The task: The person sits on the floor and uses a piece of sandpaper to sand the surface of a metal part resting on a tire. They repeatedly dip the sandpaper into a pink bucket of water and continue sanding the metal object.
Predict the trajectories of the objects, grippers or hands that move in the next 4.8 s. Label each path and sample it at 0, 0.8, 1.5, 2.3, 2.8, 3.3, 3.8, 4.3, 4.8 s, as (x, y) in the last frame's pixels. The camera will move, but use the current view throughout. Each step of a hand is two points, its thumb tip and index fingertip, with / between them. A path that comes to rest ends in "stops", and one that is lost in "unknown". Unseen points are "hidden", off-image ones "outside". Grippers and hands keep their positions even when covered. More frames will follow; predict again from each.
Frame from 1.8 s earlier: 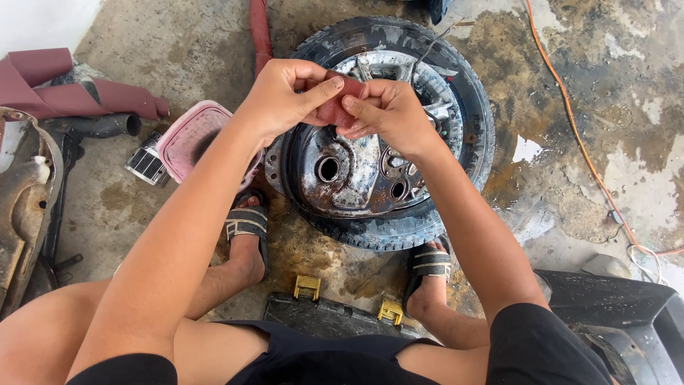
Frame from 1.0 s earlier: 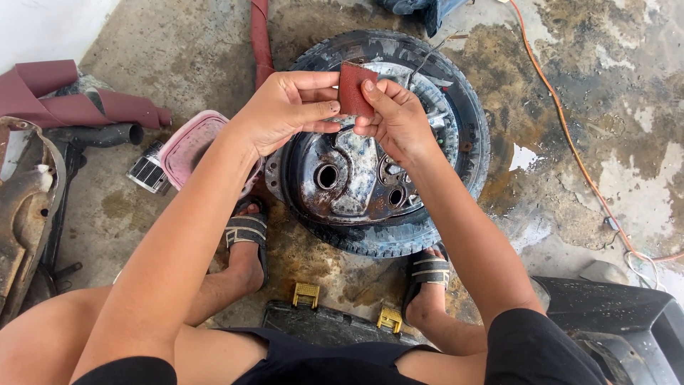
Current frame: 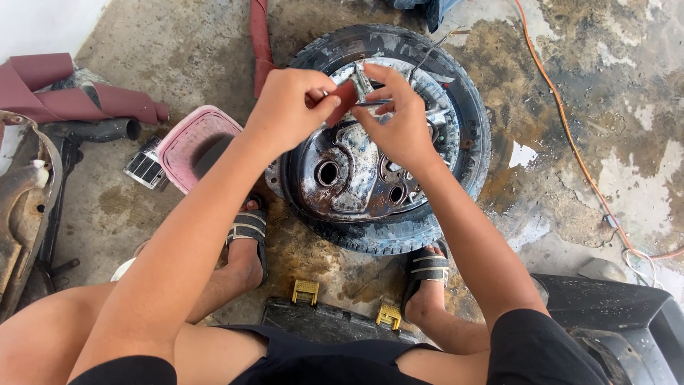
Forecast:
small red sandpaper piece: (342, 102) (369, 111) (353, 115) (355, 117) (356, 115) (351, 119) (345, 121) (337, 126) (336, 129)
rusty metal fuel tank: (347, 169) (345, 162) (331, 162) (339, 162) stops
left hand: (335, 97)/(338, 110) (328, 102)/(335, 104) (312, 97)/(326, 97) (319, 101)/(331, 100) (319, 102)/(331, 99) (324, 100)/(335, 101) (332, 107)/(337, 110) stops
right hand: (355, 109)/(364, 69) (365, 114)/(363, 107) (345, 115)/(346, 115) (346, 118)/(349, 121) (349, 116)/(349, 119) (345, 121)/(346, 122) (337, 124)/(340, 126) (334, 131)/(333, 132) (335, 130)/(335, 130)

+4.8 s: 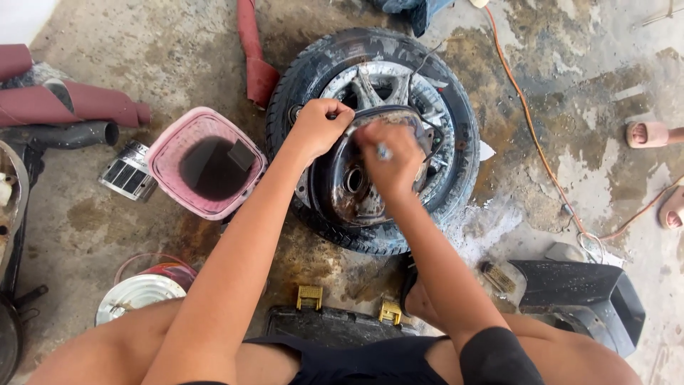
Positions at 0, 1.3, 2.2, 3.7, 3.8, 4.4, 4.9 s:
small red sandpaper piece: (362, 136) (358, 151) (365, 136) (370, 134) (362, 143) (407, 112) (441, 122)
right hand: (360, 137)/(362, 137) (364, 144)/(364, 146) (362, 139)/(364, 136) (366, 134)/(372, 134) (363, 134)/(368, 135) (398, 114)/(403, 115) (448, 119)/(445, 125)

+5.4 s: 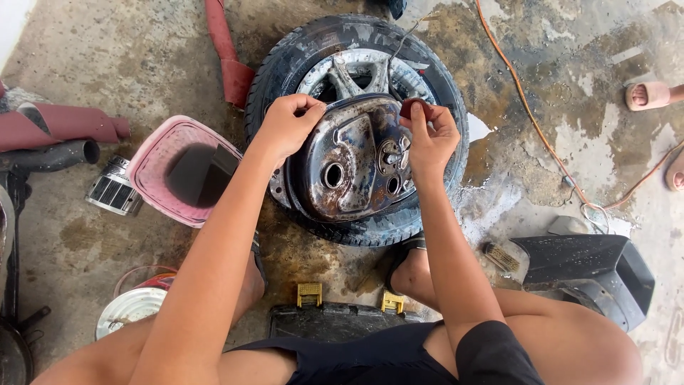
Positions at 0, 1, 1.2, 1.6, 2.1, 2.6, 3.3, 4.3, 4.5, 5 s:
small red sandpaper piece: (414, 109) (415, 112) (410, 111) (407, 106) (433, 107) (403, 115) (397, 115) (392, 117) (381, 125) (391, 113)
left hand: (319, 106)/(325, 108) (319, 106)/(325, 107) (308, 97)/(308, 96) (198, 146)/(197, 152) (209, 177)/(213, 180) (352, 81)/(351, 97) (351, 116)/(339, 108) stops
right hand: (418, 106)/(416, 110) (417, 107)/(416, 111) (415, 108)/(413, 112) (412, 101)/(413, 110) (440, 102)/(439, 111) (405, 111)/(408, 115) (398, 108)/(398, 111) (382, 112)/(400, 119) (376, 117)/(393, 121) (375, 117)/(390, 122)

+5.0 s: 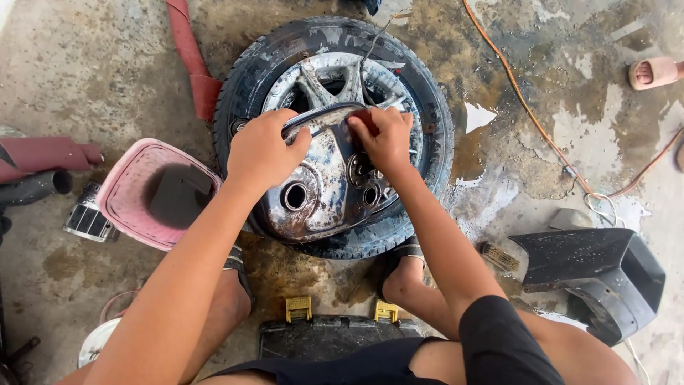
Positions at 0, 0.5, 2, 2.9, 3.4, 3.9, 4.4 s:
small red sandpaper piece: (361, 122) (358, 122) (358, 128) (353, 135) (353, 124) (354, 129) (355, 132)
right hand: (344, 127)/(362, 131) (341, 126)/(358, 136) (352, 118)/(366, 135) (338, 128)/(352, 142) (339, 120)/(356, 134) (340, 121)/(354, 136) (342, 129)/(359, 141)

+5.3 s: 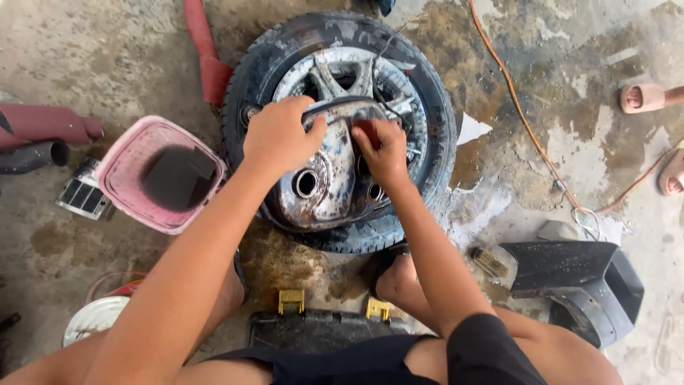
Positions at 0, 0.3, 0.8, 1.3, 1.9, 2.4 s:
small red sandpaper piece: (363, 132) (364, 126) (385, 119) (385, 114) (389, 132) (372, 150)
right hand: (351, 129)/(363, 137) (349, 126)/(362, 135) (368, 115)/(382, 126) (373, 115)/(386, 126) (384, 133)/(380, 125) (372, 145)/(366, 145)

